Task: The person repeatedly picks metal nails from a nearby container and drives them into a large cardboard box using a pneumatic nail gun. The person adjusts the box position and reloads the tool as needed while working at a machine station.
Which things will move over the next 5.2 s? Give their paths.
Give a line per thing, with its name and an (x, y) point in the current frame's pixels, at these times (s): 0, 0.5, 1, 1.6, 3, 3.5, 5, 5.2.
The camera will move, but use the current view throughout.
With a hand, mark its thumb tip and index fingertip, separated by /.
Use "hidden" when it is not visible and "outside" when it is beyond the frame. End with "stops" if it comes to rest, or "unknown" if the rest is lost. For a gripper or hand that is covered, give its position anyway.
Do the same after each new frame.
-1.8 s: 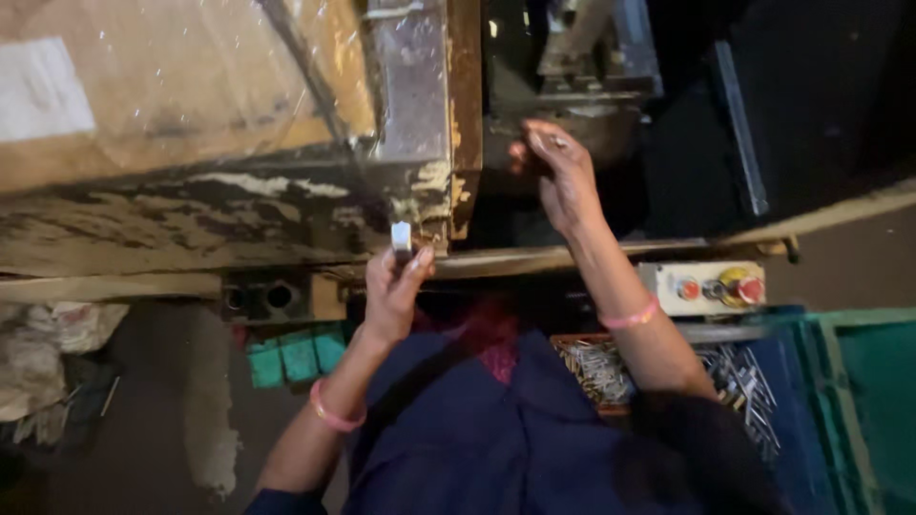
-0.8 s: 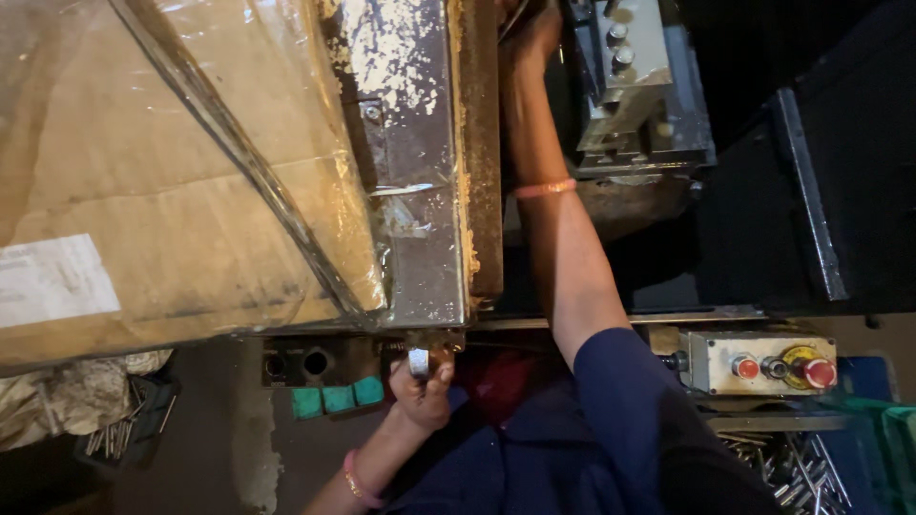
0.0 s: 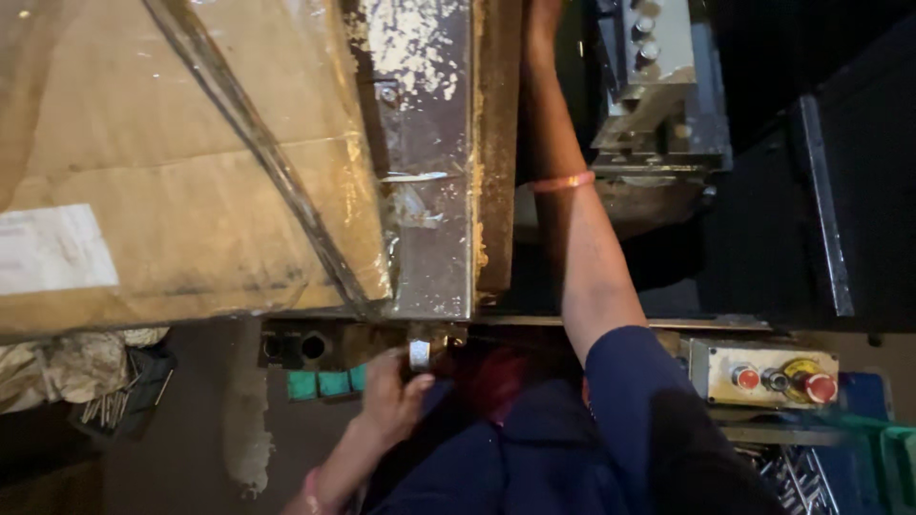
sliding machine door covered with cardboard: (222, 172) (222, 172) (222, 172) (222, 172) (196, 217) (474, 281) (535, 260) (535, 260)
metal pin: hidden hidden hidden hidden hidden hidden (602, 360) (574, 346)
left hand: (422, 373)/(417, 353) (277, 342)/(236, 317) (288, 344)/(274, 331) (285, 334)/(287, 350) (454, 351)/(438, 320) (576, 388)/(552, 340) (613, 352)/(625, 362) (591, 348)/(603, 353)
right hand: outside (591, 28)/(564, 48) (583, 10)/(552, 27) (566, 11)/(529, 24) (611, 210)/(567, 187) (761, 372)/(755, 353) (762, 402)/(762, 375) (760, 413)/(758, 380)

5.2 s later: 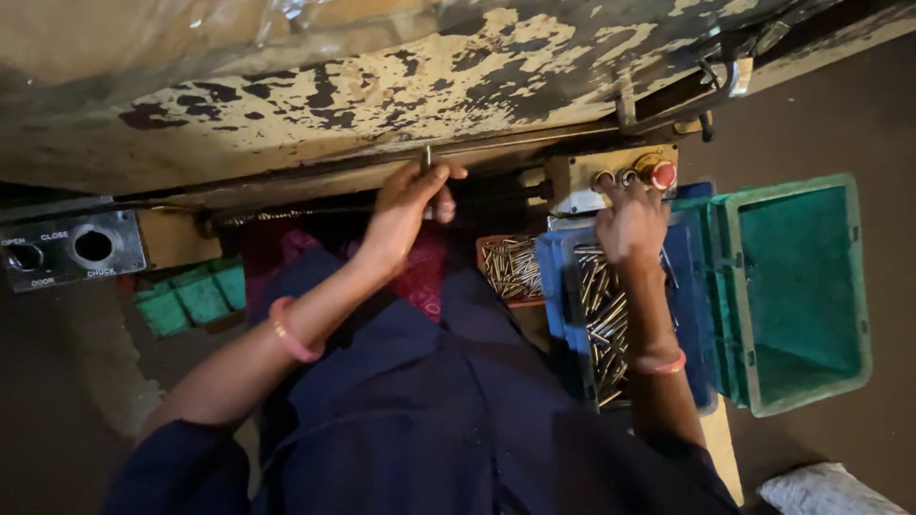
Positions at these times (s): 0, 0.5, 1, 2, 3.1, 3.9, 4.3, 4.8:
left hand: (444, 168)/(459, 174) (75, 24)/outside unknown
right hand: (609, 212)/(606, 184) outside outside outside outside outside outside outside

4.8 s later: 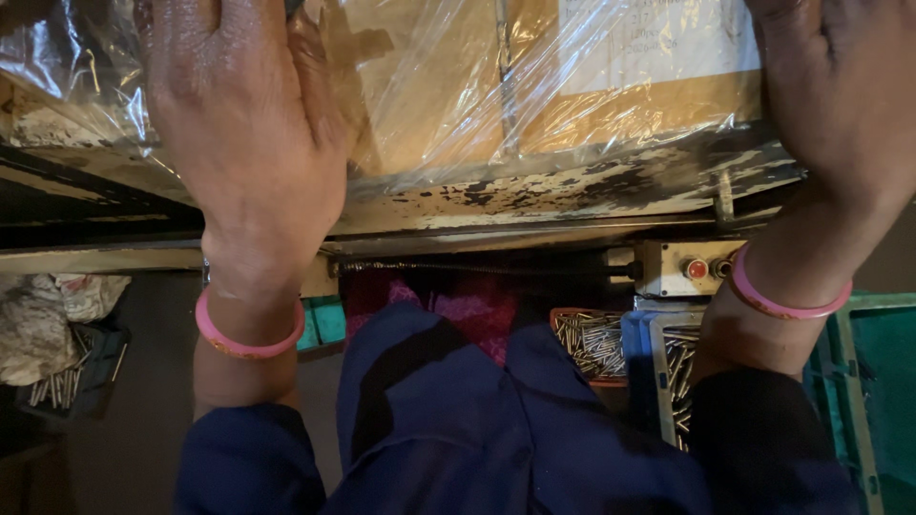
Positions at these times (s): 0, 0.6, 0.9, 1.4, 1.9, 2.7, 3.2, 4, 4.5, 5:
sliding machine door covered with cardboard: (475, 112) (475, 112) (475, 112) (475, 112) (475, 112) (475, 112) (475, 112) (473, 73) (404, 76) (105, 60)
metal pin: hidden hidden hidden hidden outside outside (574, 143) (759, 276) (750, 283) (563, 144)
left hand: (276, 60)/outside (275, 60)/(280, 7) (277, 55)/(281, 2) (287, 47)/outside (303, 41)/outside (316, 20)/outside (530, 185)/(581, 106) (796, 207)/(781, 207) (766, 187)/(759, 192) (403, 204)/(404, 228)
right hand: (784, 11)/(775, 28) (800, 12)/(794, 14) (799, 11)/(795, 6) (795, 14)/outside (784, 10)/outside outside (672, 155)/(695, 71) (752, 289)/(746, 263) (752, 286)/(751, 278) (595, 142)/(578, 132)

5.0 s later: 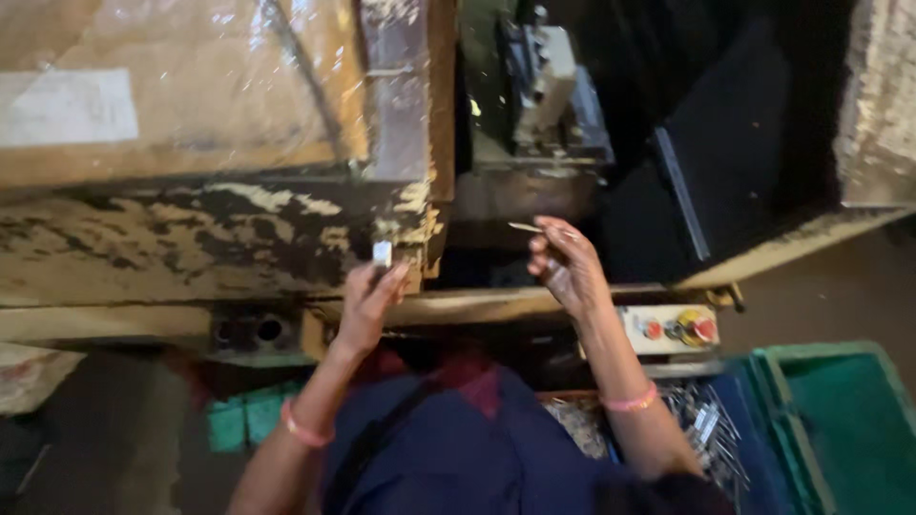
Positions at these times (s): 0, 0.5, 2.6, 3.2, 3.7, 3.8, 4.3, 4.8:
sliding machine door covered with cardboard: (193, 136) (127, 87) (152, 143) (152, 143) (152, 143) (152, 143) (123, 145) (204, 146)
metal pin: hidden (451, 13) hidden hidden hidden hidden (484, 148) (552, 203)
metal pin: (532, 229) (472, 41) hidden hidden hidden hidden hidden hidden
left hand: (401, 269)/(399, 292) (372, 294)/(369, 311) (233, 358)/(225, 346) (241, 359)/(235, 359) (242, 332)/(219, 335) (248, 328)/(231, 334) (368, 308)/(351, 279) (403, 318)/(340, 293)
right hand: (558, 228)/(543, 220) (453, 20)/(458, 26) unknown

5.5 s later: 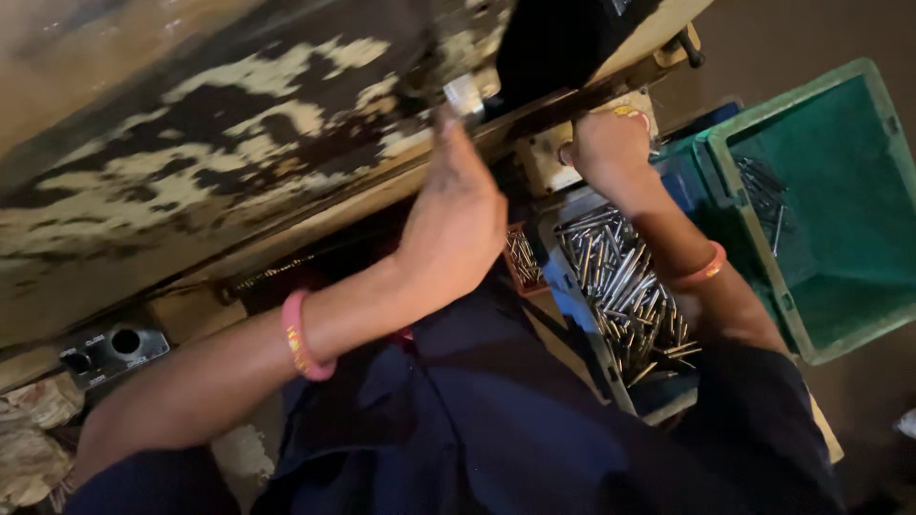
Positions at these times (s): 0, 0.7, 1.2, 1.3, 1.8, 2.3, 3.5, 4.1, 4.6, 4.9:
sliding machine door covered with cardboard: (215, 107) (283, 105) outside stops
metal pin: hidden hidden hidden (623, 169) (176, 94) outside outside outside outside outside
left hand: (488, 196)/(441, 118) (576, 131)/(586, 25) (525, 186)/(538, 121) (539, 197)/(554, 136) (193, 136)/(179, 83) outside outside outside outside outside
right hand: (566, 157)/(587, 144) (695, 191)/(705, 189) (641, 193)/(652, 193) (621, 178)/(629, 171) outside outside outside outside outside outside

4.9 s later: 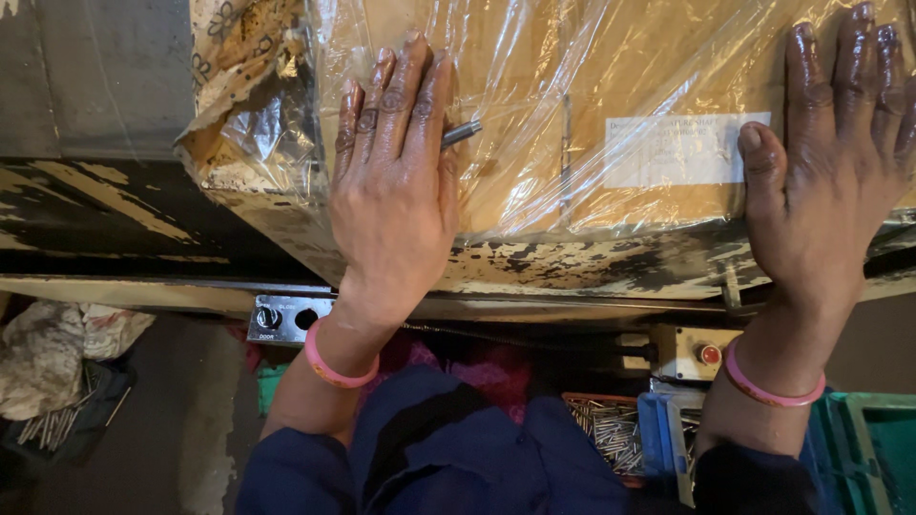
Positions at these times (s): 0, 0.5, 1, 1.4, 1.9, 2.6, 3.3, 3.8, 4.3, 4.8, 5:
sliding machine door covered with cardboard: (565, 150) (565, 150) (565, 150) (565, 150) (565, 150) (565, 150) (565, 150) (565, 150) (518, 145) (414, 150) (298, 136)
metal pin: (458, 133) (458, 133) (457, 134) (458, 133) (457, 132) (455, 127) (490, 154) (776, 363) (843, 346) (813, 342) (680, 284)
left hand: (443, 151)/(436, 56) (442, 150)/(436, 57) (438, 149)/(436, 57) (437, 151)/(435, 56) (440, 148)/(435, 57) (434, 154)/(431, 56) (472, 151)/(485, 80) (798, 384)/(860, 337) (822, 287)/(811, 305) (718, 265)/(694, 290) (559, 257)/(550, 285)
right hand: (753, 122)/(799, 34) (753, 124)/(798, 34) (756, 126)/(798, 34) (758, 126)/(798, 33) (755, 128)/(794, 35) (746, 115)/(792, 29) (736, 151)/(781, 51) (713, 356)/(723, 323) (849, 364)/(844, 332) (801, 339)/(808, 327) (681, 285)/(676, 272)

